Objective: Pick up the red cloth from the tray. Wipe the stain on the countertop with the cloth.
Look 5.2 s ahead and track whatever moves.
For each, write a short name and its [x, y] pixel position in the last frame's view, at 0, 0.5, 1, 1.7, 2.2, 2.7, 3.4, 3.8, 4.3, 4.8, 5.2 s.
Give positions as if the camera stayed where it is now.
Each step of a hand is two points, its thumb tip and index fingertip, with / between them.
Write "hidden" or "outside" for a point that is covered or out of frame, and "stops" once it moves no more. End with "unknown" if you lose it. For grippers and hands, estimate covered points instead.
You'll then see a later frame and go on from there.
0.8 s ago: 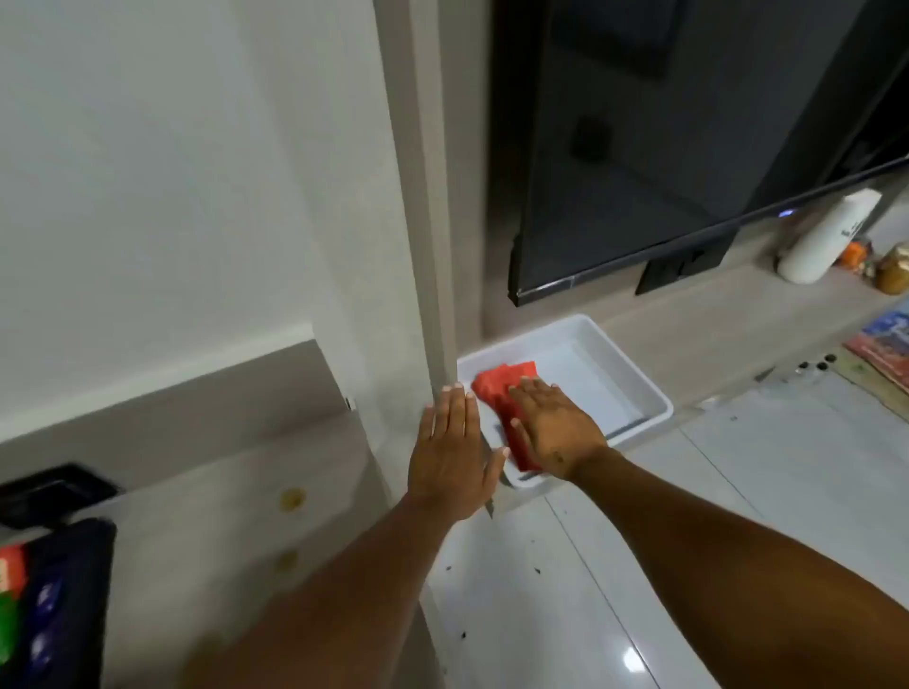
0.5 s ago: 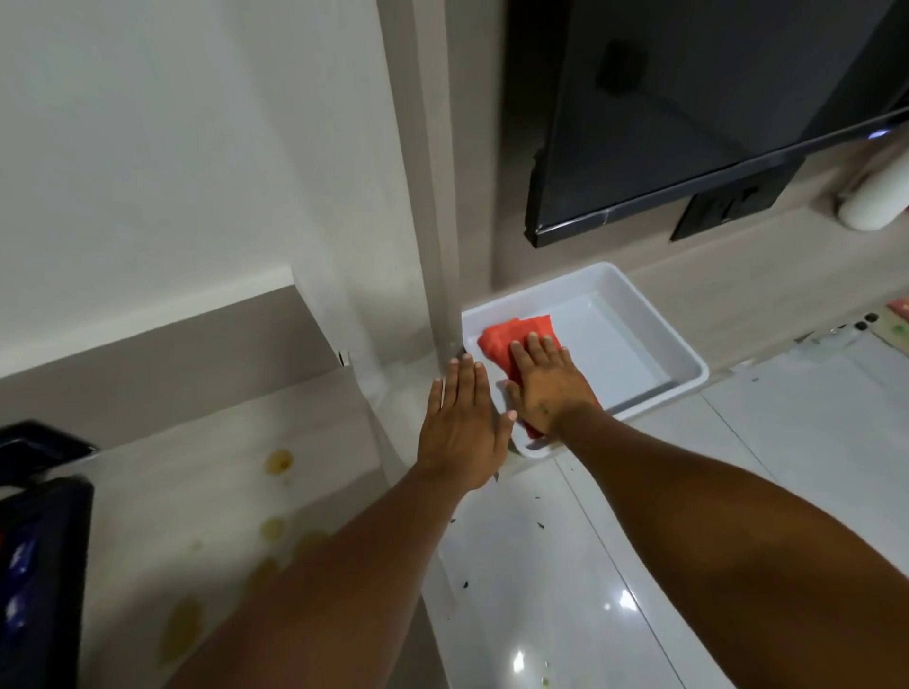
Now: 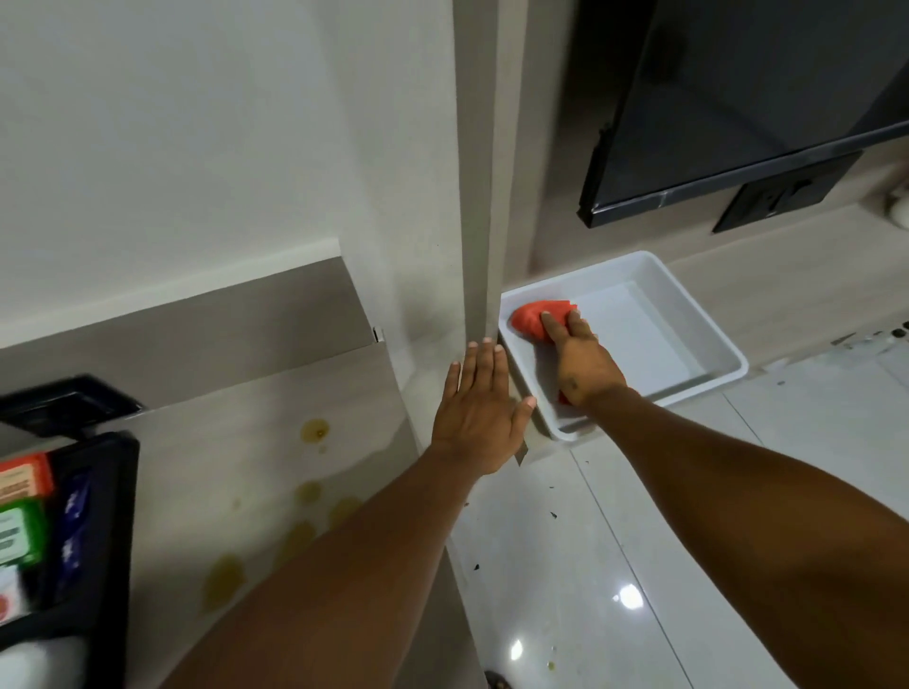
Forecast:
red cloth: [548, 332] [465, 445] [409, 652] [398, 629] [399, 504] [366, 437] [260, 464] [222, 469] [216, 510] [210, 538] [238, 545]
left hand: [528, 396]/[496, 347] [401, 540]/[368, 459] outside/[181, 680] outside/[189, 655] outside/[190, 654] outside/[187, 654] outside/[188, 656] outside/[187, 656] outside/[183, 658] outside outside
right hand: [537, 337]/[553, 310] [473, 490]/[476, 412] [356, 684]/[387, 609] [354, 648]/[374, 575] [378, 520]/[392, 467] [335, 452]/[351, 407] [240, 494]/[226, 467] [193, 507]/[186, 483] [189, 553]/[180, 529] [182, 583]/[166, 556] [210, 584]/[194, 557]

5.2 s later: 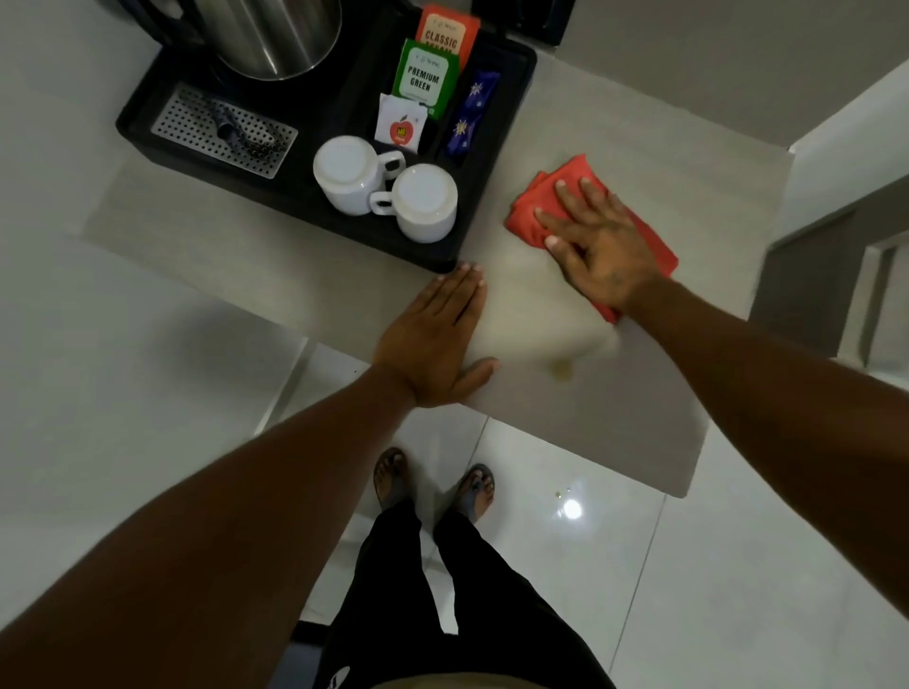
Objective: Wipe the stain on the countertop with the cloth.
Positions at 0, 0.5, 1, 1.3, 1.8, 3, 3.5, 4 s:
red cloth: [588, 230] [655, 264] [654, 344] [564, 346] [630, 329] [710, 283] [621, 379] [678, 347]
left hand: [492, 356]/[476, 281] [492, 351]/[480, 280] [484, 339]/[478, 280] [482, 341]/[478, 281] [485, 342]/[483, 280] [484, 344]/[487, 282] [484, 343]/[484, 285] [551, 332]/[557, 268]
right hand: [553, 241]/[542, 211] [623, 260]/[624, 230] [623, 338]/[628, 309] [530, 337]/[551, 305] [594, 314]/[620, 284] [680, 274]/[702, 248] [592, 364]/[619, 329] [671, 345]/[688, 298]

